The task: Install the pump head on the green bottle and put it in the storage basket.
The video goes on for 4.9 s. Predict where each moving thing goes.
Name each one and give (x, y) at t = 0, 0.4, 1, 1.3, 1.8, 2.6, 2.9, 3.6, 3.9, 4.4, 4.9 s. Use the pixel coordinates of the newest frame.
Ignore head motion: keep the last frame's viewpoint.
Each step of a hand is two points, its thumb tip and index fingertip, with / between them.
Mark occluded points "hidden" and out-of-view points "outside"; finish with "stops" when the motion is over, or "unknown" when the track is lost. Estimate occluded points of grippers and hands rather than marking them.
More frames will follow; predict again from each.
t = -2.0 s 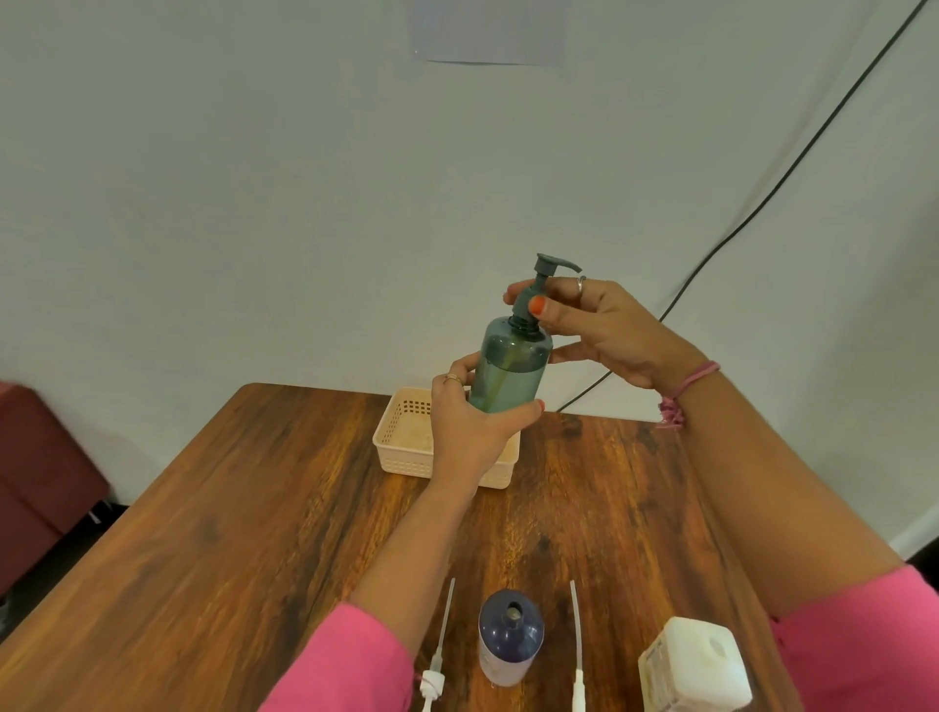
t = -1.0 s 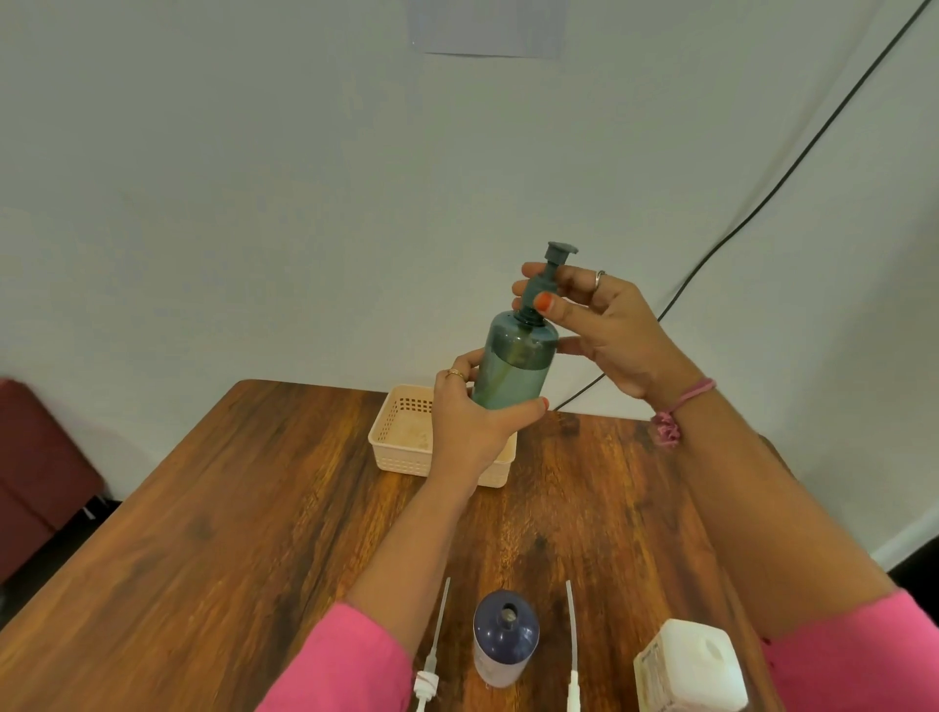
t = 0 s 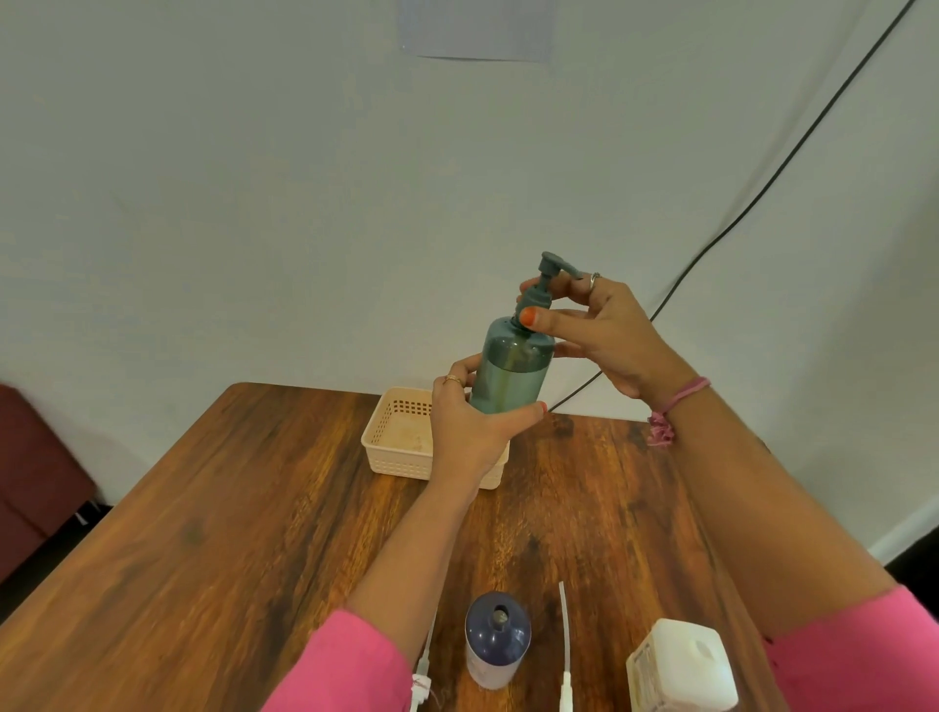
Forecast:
green translucent bottle: (511, 368) (511, 371) (514, 373) (516, 376) (519, 379) (519, 386) (518, 384) (516, 381) (514, 383) (478, 389) (405, 393)
dark green pump head: (537, 294) (536, 300) (539, 301) (542, 304) (542, 310) (542, 320) (538, 319) (540, 316) (535, 318) (489, 329) (418, 356)
left hand: (547, 405)/(488, 358) (547, 408)/(489, 360) (545, 409)/(488, 364) (551, 412)/(494, 366) (552, 415)/(495, 372) (558, 422)/(499, 384) (552, 421)/(499, 383) (546, 423)/(499, 373) (542, 426)/(505, 379) (492, 432)/(470, 385) (340, 419)/(337, 398)
right hand: (526, 316)/(528, 290) (530, 316)/(520, 289) (518, 323)/(522, 296) (512, 322)/(525, 305) (512, 330)/(525, 311) (498, 337)/(519, 327) (514, 344)/(508, 330) (527, 338)/(507, 322) (519, 338)/(510, 324) (453, 393)/(485, 341) (388, 390)/(423, 360)

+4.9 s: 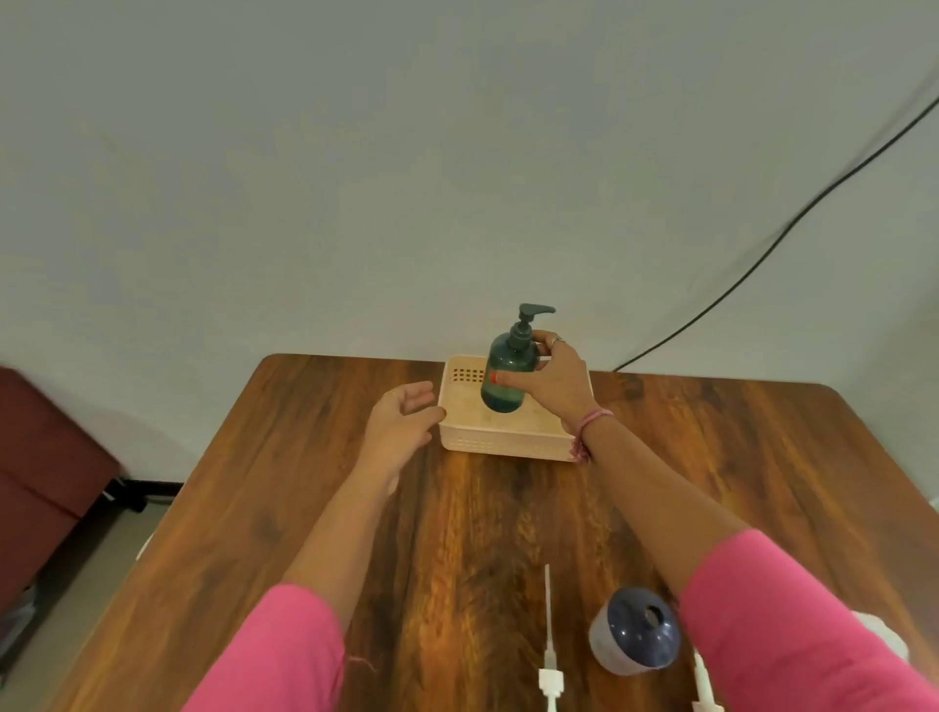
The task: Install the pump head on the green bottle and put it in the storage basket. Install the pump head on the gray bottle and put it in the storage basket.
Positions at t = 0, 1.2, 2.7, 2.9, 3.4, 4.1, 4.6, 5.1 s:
green translucent bottle: (508, 373) (475, 399) stops
dark green pump head: (522, 330) (478, 369) stops
gray bottle with navy top: (634, 631) (634, 631) (634, 631) (634, 631) (635, 629) (683, 538) (728, 477) (742, 466)
white pump head with tube: (550, 678) (550, 678) (587, 700) (668, 598) (755, 501) (783, 431) (784, 393) (803, 393)
left hand: (444, 410)/(432, 384) (398, 435)/(400, 416) (520, 606)/(516, 571) (570, 654)/(545, 586) (666, 686)/(628, 607) (732, 592)/(671, 512) (800, 528)/(707, 439) (817, 513)/(717, 426)
right hand: (494, 373)/(524, 334) (476, 402)/(496, 373) (608, 695)/(588, 698) (679, 620)/(684, 600) (770, 514)/(757, 500) (809, 441)/(781, 416) (809, 412)/(783, 383) (838, 433)/(789, 384)

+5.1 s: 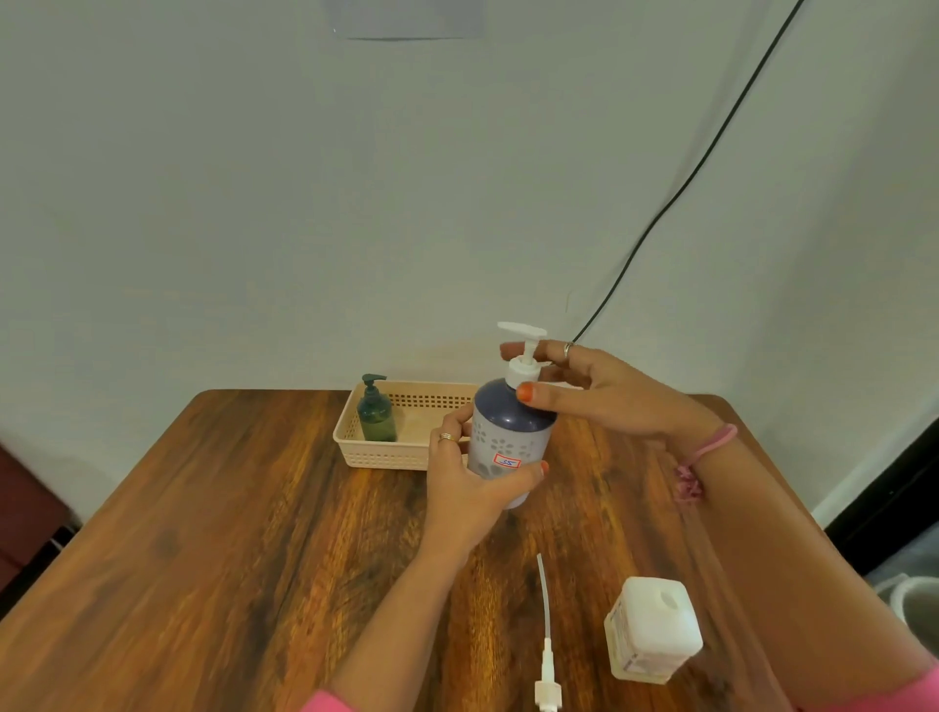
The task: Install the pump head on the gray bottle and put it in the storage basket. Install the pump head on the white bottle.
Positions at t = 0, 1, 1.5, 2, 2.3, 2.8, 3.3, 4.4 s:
gray bottle with navy top: (509, 437) (513, 421) (512, 416) (498, 423) (472, 407) (449, 389) (431, 413) (438, 419)
white pump head with tube: (524, 368) (529, 351) (528, 349) (512, 355) (476, 356) (452, 353) (429, 389) (438, 392)
left hand: (547, 467)/(483, 404) (551, 454)/(494, 397) (547, 448)/(488, 393) (533, 449)/(488, 402) (492, 438)/(461, 392) (417, 419)/(407, 400) (372, 460)/(375, 446) (446, 576)/(454, 557)
right hand: (515, 390)/(502, 360) (506, 370)/(508, 338) (520, 364)/(504, 339) (481, 363)/(501, 356) (460, 426)/(485, 363) (434, 399)/(465, 362) (416, 425)/(445, 399) (560, 697)/(528, 673)

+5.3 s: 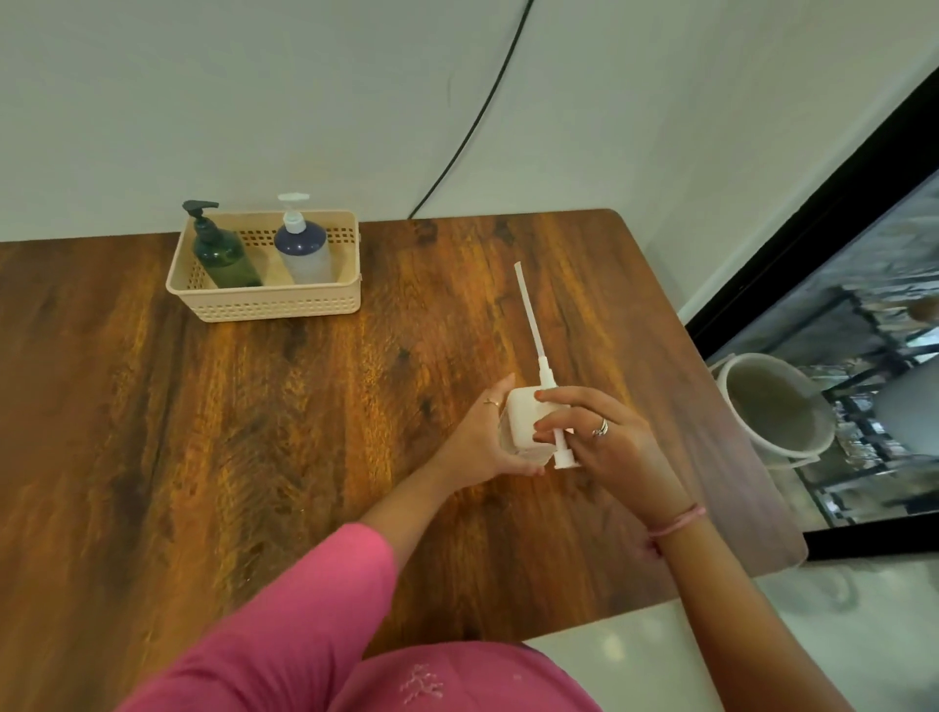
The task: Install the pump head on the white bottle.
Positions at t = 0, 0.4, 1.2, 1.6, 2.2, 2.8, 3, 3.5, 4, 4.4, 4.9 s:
white pump head with long tube: (556, 415) (580, 331) (486, 180) (438, 208) (442, 209) (443, 215) (443, 210) (451, 177) (460, 173) stops
white square bottle: (530, 423) (494, 395) (397, 323) (416, 305) (426, 295) (428, 301) (428, 298) (435, 293) (440, 282) (441, 278) (437, 275)
left hand: (549, 469)/(514, 384) (515, 417)/(481, 360) (426, 344)/(391, 275) (445, 321)/(406, 246) (456, 309)/(414, 230) (456, 311)/(417, 233) (459, 310)/(416, 230) (464, 301)/(424, 216) (469, 290)/(430, 204) (470, 288)/(430, 203) (469, 283)/(424, 197)
right hand: (551, 425)/(547, 418) (570, 345)/(577, 319) (483, 173)/(467, 164) (424, 204)/(417, 194) (408, 222)/(426, 209) (427, 245)/(426, 189) (441, 230)/(423, 192) (447, 196)/(428, 162) (457, 207)/(436, 147) (450, 209)/(436, 156) (423, 210)/(434, 162)

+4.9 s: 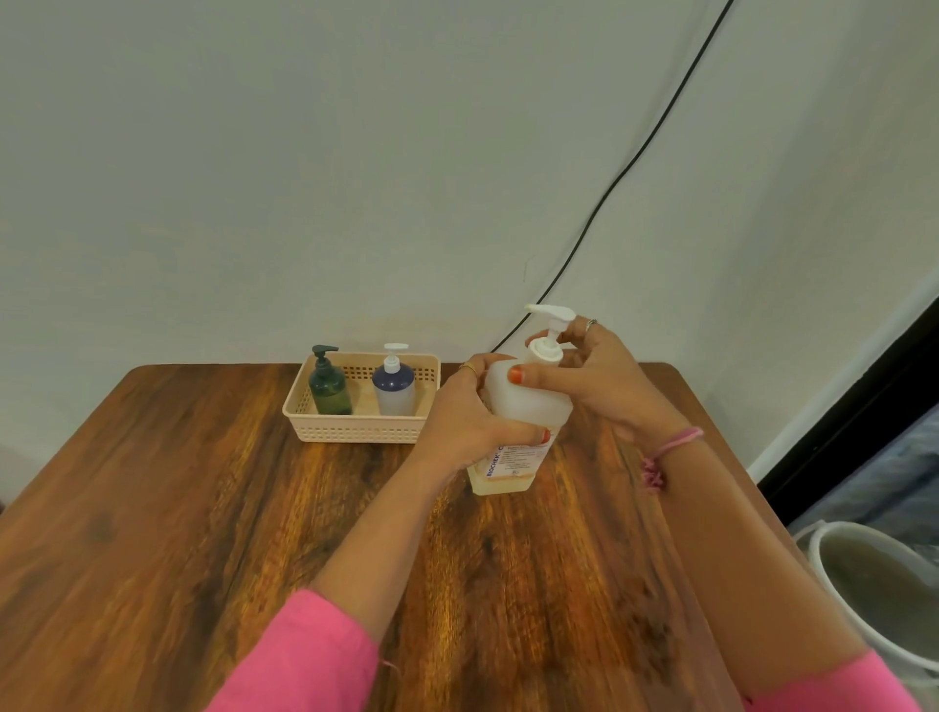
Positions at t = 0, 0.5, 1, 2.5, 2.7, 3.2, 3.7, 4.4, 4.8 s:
right hand: (519, 379)/(525, 340) (511, 372)/(519, 349) (526, 376)/(537, 344) (525, 372)/(527, 348) (505, 364)/(533, 352) (516, 374)/(530, 346) (530, 383)/(520, 342) (523, 374)/(527, 355) (519, 377)/(524, 354)

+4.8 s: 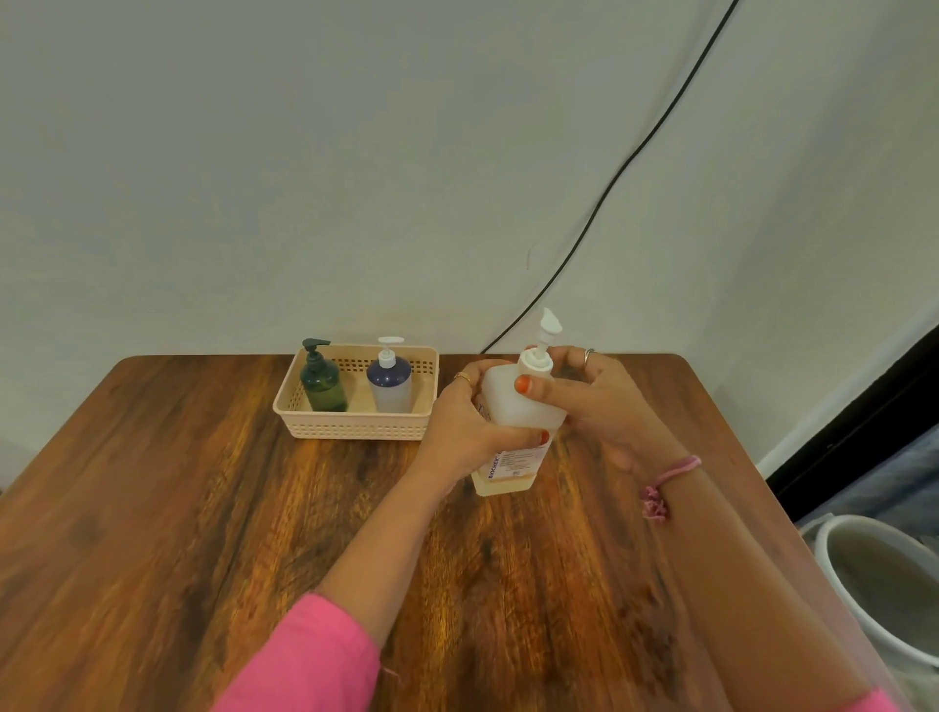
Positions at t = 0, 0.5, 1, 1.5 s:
white pump head with long tube: (536, 361) (521, 354) (504, 350) (497, 357)
white square bottle: (518, 427) (511, 406) (499, 383) (494, 385)
left hand: (547, 435)/(509, 367) (532, 408)/(493, 353) (505, 390)/(479, 359) (496, 395)/(476, 365)
right hand: (520, 385)/(526, 358) (530, 397)/(533, 377) (510, 380)/(517, 365) (501, 384)/(511, 371)

